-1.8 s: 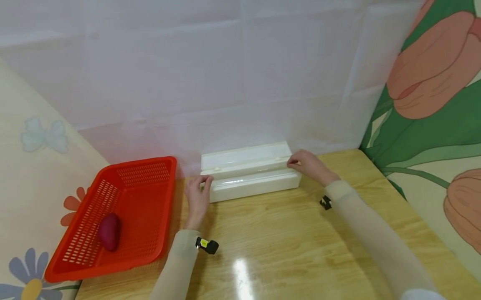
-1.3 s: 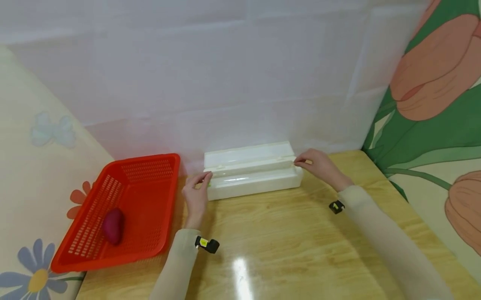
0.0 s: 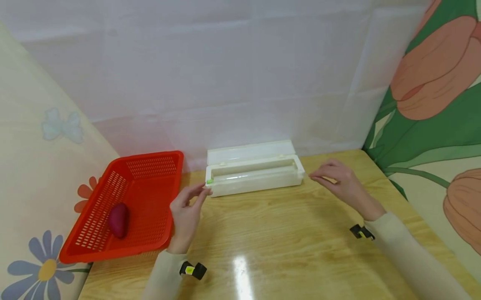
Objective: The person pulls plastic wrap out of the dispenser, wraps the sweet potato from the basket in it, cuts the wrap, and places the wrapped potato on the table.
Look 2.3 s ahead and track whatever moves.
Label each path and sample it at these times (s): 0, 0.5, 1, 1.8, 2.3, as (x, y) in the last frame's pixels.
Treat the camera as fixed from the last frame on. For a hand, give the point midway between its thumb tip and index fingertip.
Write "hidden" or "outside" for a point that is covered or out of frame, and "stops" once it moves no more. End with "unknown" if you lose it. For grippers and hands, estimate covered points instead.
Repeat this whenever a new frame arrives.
clear plastic wrap sheet: (258, 179) (260, 190) (262, 201) (259, 187) (256, 165)
left hand: (199, 187) (201, 208) (205, 229) (196, 200) (190, 162)
right hand: (304, 179) (310, 196) (313, 215) (313, 187) (305, 145)

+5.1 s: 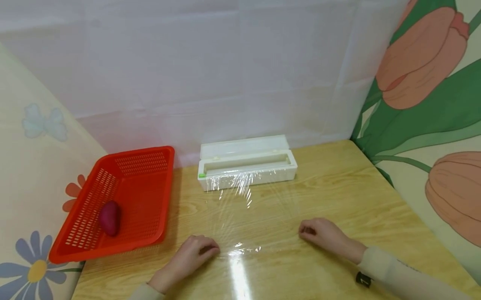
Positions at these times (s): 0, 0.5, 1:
left hand: (212, 252) (209, 255) (198, 249)

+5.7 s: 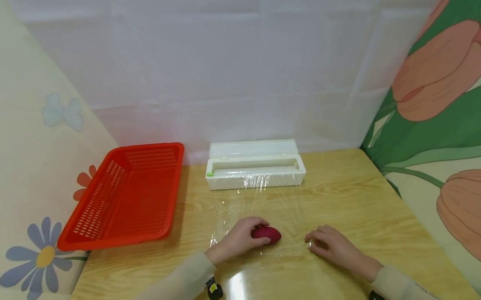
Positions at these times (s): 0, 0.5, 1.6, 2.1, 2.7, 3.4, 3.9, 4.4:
clear plastic wrap sheet: (259, 213) (259, 213) (258, 213) (259, 212) (257, 209) (257, 208) (257, 206) (256, 204)
left hand: (262, 232) (257, 232) (252, 232) (250, 235) (252, 234) (253, 230) (256, 238) (253, 229)
right hand: (299, 245) (299, 245) (278, 251) (272, 253) (272, 245) (270, 249) (269, 241) (271, 236)

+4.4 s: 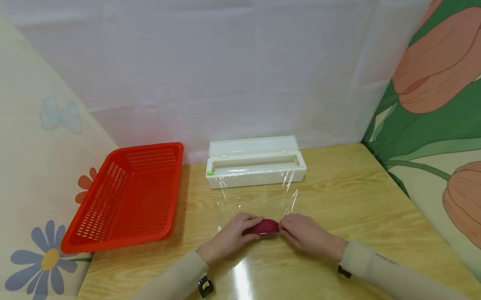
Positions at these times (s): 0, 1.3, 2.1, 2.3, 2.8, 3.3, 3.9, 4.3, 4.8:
purple sweet potato: (264, 227) (258, 216) (263, 212) (262, 209) (261, 205) (259, 201) (257, 195) stops
clear plastic wrap sheet: (256, 203) (256, 195) (256, 191) (255, 190) (257, 187) (257, 185) stops
left hand: (254, 227) (250, 211) (254, 213) (251, 211) (248, 206) (247, 203) (241, 197) (234, 193) (233, 199)
right hand: (272, 233) (258, 220) (260, 212) (260, 209) (260, 206) (259, 203) (260, 196) (264, 193) (266, 197)

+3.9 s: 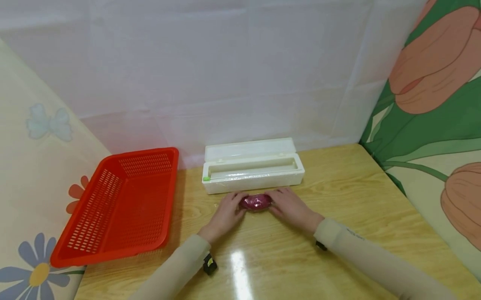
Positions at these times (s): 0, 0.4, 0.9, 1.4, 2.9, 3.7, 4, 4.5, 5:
clear plastic wrap sheet: (255, 194) (254, 196) (252, 197) (239, 201) stops
small green slide cutter: (206, 178) (206, 178) (206, 178) (206, 178) (206, 178) (210, 180) (213, 179) stops
left hand: (239, 202) (232, 198) (230, 204) (227, 197) (201, 177) stops
right hand: (258, 200) (262, 198) (265, 201) (265, 199) (199, 177) (204, 180) (207, 180) stops

